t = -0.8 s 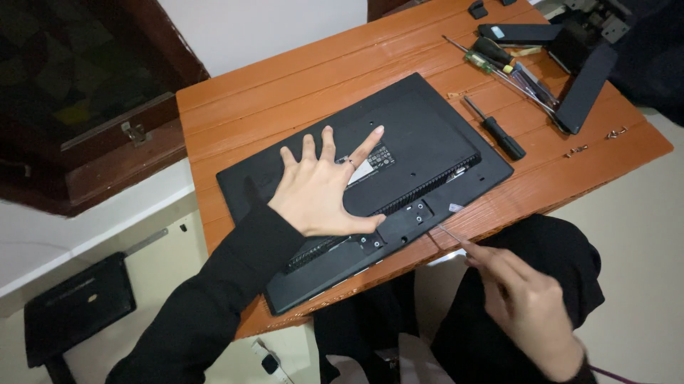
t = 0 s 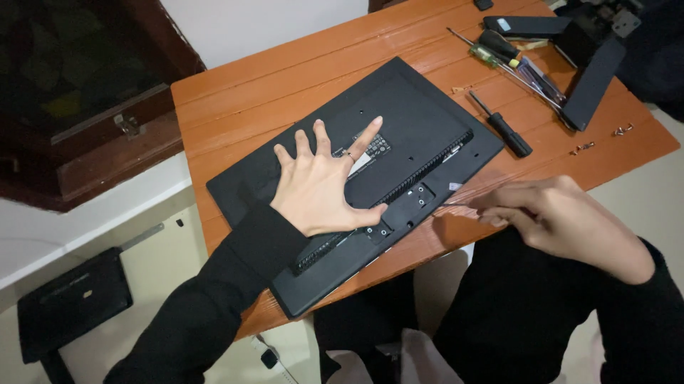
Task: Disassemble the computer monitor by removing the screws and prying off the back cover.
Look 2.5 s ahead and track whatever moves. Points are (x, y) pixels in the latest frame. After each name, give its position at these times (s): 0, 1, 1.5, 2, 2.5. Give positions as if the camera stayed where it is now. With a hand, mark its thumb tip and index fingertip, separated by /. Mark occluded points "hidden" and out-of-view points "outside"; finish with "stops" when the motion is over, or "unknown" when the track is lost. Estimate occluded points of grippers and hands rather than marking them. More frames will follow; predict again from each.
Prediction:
thin metal pry tool: (462, 208) (454, 215) (457, 208) (453, 199) (454, 195)
left hand: (386, 209)/(378, 119) (384, 210)/(373, 119) (389, 218)/(366, 117) (378, 215)/(365, 116) (380, 212)/(361, 110)
right hand: (494, 213)/(479, 219) (484, 241)/(469, 233) (485, 228)/(472, 221) (500, 199)/(463, 202) (481, 197)/(475, 207)

